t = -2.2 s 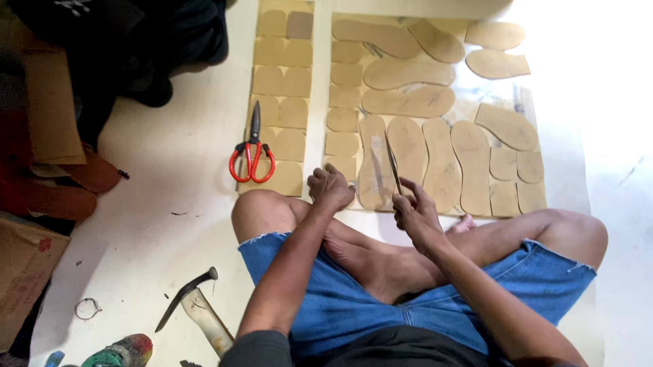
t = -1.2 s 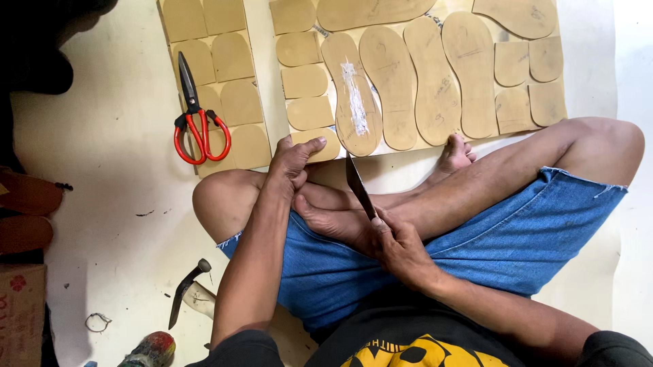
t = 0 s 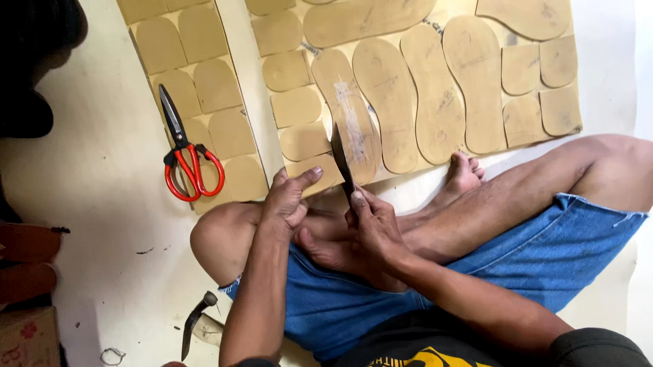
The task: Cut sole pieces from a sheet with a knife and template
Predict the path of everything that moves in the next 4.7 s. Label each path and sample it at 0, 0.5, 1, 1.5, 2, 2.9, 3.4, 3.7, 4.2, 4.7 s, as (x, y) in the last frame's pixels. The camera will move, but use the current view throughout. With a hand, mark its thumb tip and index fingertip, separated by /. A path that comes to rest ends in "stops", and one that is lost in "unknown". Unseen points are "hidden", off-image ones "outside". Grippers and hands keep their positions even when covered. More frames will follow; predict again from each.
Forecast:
long-bladed knife: (343, 165) (333, 118) (329, 104) (317, 72) (312, 50) outside outside outside (565, 6) outside
large tan sheet with sole shapes: (416, 76) (412, 44) (410, 28) (400, 21) (394, 5) outside (422, 11) (426, 28) (419, 37) (445, 28)
narrow tan strip of heel pieces: hidden (286, 86) (286, 77) (277, 74) (269, 63) (251, 61) (260, 78) (285, 79) (292, 87) (327, 45)
left hand: (322, 170)/(312, 157) (314, 166)/(306, 154) (308, 165)/(303, 155) (295, 167)/(296, 158) (289, 173)/(289, 151) (267, 190)/(266, 156) (276, 188)/(262, 166) (317, 168)/(318, 157) (284, 101)/(282, 99) outside/(310, 6)
right hand: (356, 191)/(346, 180) (344, 143)/(333, 132) (342, 130)/(332, 119) (317, 96)/(310, 80) (321, 77)/(305, 64) outside outside (428, 44)/(425, 45) (542, 46)/(569, 48) (561, 45)/(574, 43)

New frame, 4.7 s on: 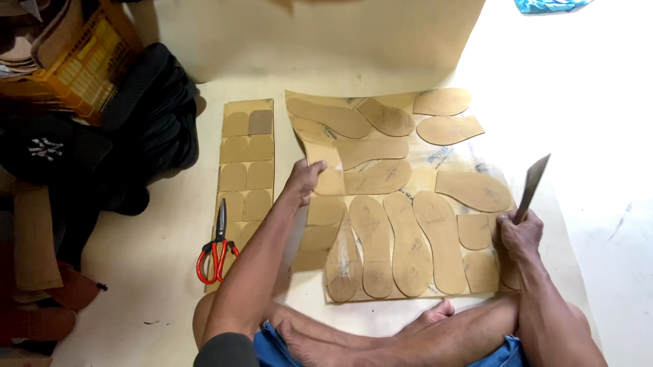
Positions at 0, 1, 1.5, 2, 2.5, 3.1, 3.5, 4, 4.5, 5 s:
long-bladed knife: (531, 187) (398, 82) (427, 215) (367, 282) (333, 307) (329, 310) (328, 301) (323, 279) (323, 267) (339, 271)
large tan sheet with sole shapes: (403, 192) (370, 186) (375, 197) (377, 199) (385, 213) (383, 216) (383, 220) (382, 219) (388, 210) (394, 204)
narrow tan strip of heel pieces: (324, 189) (388, 275) (397, 269) (404, 262) (415, 259) (414, 257) (413, 256) (414, 256) (419, 255) (429, 260)
left hand: (325, 161)/(323, 168) (384, 271)/(378, 271) (310, 266)/(288, 255) (295, 268)/(284, 259) (311, 269)/(302, 258) (311, 270)/(304, 260) (311, 271)/(306, 260) (308, 272)/(304, 261) (308, 271)/(304, 259) (304, 269)/(305, 262)
right hand: (500, 216)/(507, 216) (434, 107)/(428, 101) (414, 248)/(420, 253) (371, 310)/(365, 323) (342, 336)/(334, 322) (339, 331)/(327, 356) (336, 332)/(329, 318) (329, 305)/(324, 290) (328, 294)/(323, 282) (340, 292)/(335, 289)

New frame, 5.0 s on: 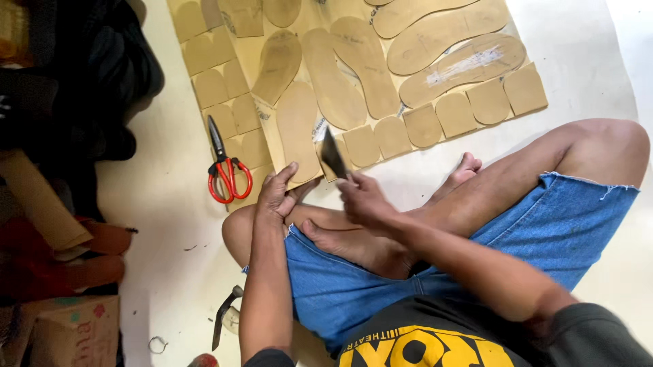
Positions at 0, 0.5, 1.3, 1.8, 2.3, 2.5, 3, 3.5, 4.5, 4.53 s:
long-bladed knife: (334, 158) (401, 141) (436, 124) (434, 132) (414, 127) (404, 127) (411, 132) (410, 175) (404, 186) (402, 185)
large tan sheet with sole shapes: (383, 66) (380, 56) (366, 35) (366, 35) (366, 35) (365, 32) (377, 33) (404, 58) (421, 78) (421, 78)
narrow tan strip of heel pieces: (434, 122) (432, 128) (450, 132) (239, 63) (239, 123) stops
left hand: (298, 167)/(299, 161) (330, 163)/(316, 153) (361, 173)/(360, 143) (199, 177)/(168, 165) (244, 167)/(198, 175) (314, 164)/(284, 147) (297, 143)/(285, 140) (341, 170)/(332, 160) (357, 195)/(344, 185) (357, 196)/(345, 185)
right hand: (340, 179)/(334, 178) (402, 172)/(402, 170) (425, 166)/(425, 162) (422, 173)/(420, 173) (414, 167)/(403, 166) (410, 164)/(398, 162) (418, 161)/(409, 179) (428, 195)/(416, 185) (424, 209)/(410, 197) (423, 209)/(410, 197)

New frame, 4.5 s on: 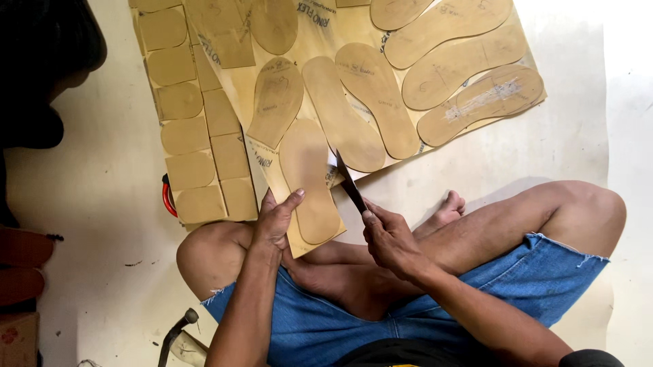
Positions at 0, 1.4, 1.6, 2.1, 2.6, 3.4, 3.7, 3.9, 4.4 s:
long-bladed knife: (349, 185) (322, 113) (316, 100) (315, 74) (313, 48) (308, 20) (300, 5) outside (371, 9)
large tan sheet with sole shapes: (372, 76) (382, 68) (385, 64) (390, 61) (399, 59) (413, 54) (415, 51) (422, 49) (425, 39)
tan cut strip with sole and half-sole shapes: (276, 112) (275, 126) (273, 124) (274, 121) (270, 119) (257, 119) (252, 120) (236, 120) (261, 134)
left hand: (303, 191)/(293, 178) (293, 212)/(288, 195) (288, 213)/(284, 196) (282, 210)/(277, 186) (272, 216)/(265, 194) (259, 224)/(248, 190) (254, 235)/(240, 205) (232, 244)/(223, 207) (262, 203)/(252, 172)
right hand: (366, 212)/(355, 197) (336, 136)/(320, 128) (326, 124)/(311, 130) (322, 97)/(308, 91) (323, 73)/(312, 87) (325, 40)/(323, 62) (320, 28)/(316, 49) outside/(299, 13) (375, 54)/(386, 69)

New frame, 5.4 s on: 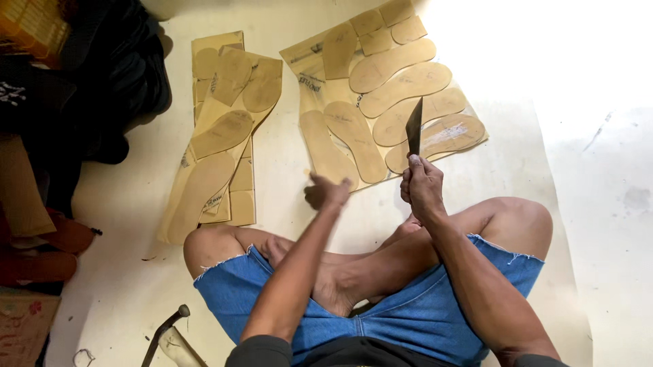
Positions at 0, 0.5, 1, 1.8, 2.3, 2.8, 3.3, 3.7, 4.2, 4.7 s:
long-bladed knife: (414, 131) (412, 166) (393, 219) (369, 203) (361, 173) (363, 156) (351, 139) (347, 135) (345, 129) (340, 112)
large tan sheet with sole shapes: (383, 100) (364, 105) (373, 123) (376, 131) (379, 114) (385, 103) (396, 92) (399, 76) (408, 72) (417, 62)
left hand: (350, 180)/(320, 172) (305, 180)/(303, 186) (355, 184)/(342, 192) (349, 211)/(338, 209) (349, 207)/(338, 203) (346, 209)/(339, 203) (342, 208)/(340, 202) (338, 212)/(336, 204) (331, 219)/(319, 205) (311, 218)/(303, 204)
right hand: (414, 157)/(405, 159) (425, 192)/(412, 199) (412, 245)/(399, 229) (379, 223)/(372, 214) (369, 192)/(360, 187) (375, 171)/(367, 173) (358, 157)/(349, 154) (351, 155)/(344, 150) (349, 148)/(339, 145) (334, 133)/(335, 131)

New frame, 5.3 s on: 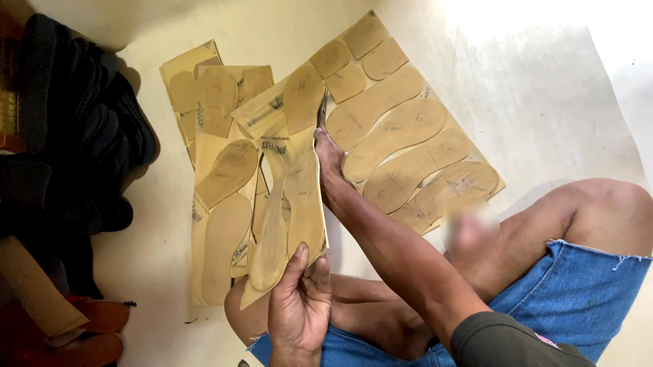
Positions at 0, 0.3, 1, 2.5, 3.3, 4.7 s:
long-bladed knife: (322, 109) (324, 107) (325, 103) (326, 88) (310, 86) (275, 90)
large tan sheet with sole shapes: (388, 133) (388, 130) (396, 129) (401, 125) (385, 119) (388, 137)
tan cut strip with two sole shapes: (288, 178) (289, 179) (286, 182) (280, 183) (276, 189) hidden
left hand: (303, 253)/(292, 232) (306, 253)/(293, 231) (305, 249)/(290, 228) (284, 260)/(263, 230) (293, 274)/(274, 248) unknown
right hand: (317, 133)/(319, 127) (319, 130)/(323, 126) (323, 127)/(322, 127) (334, 110)/(329, 116) (326, 97)/(316, 102) (300, 110)/(290, 102)

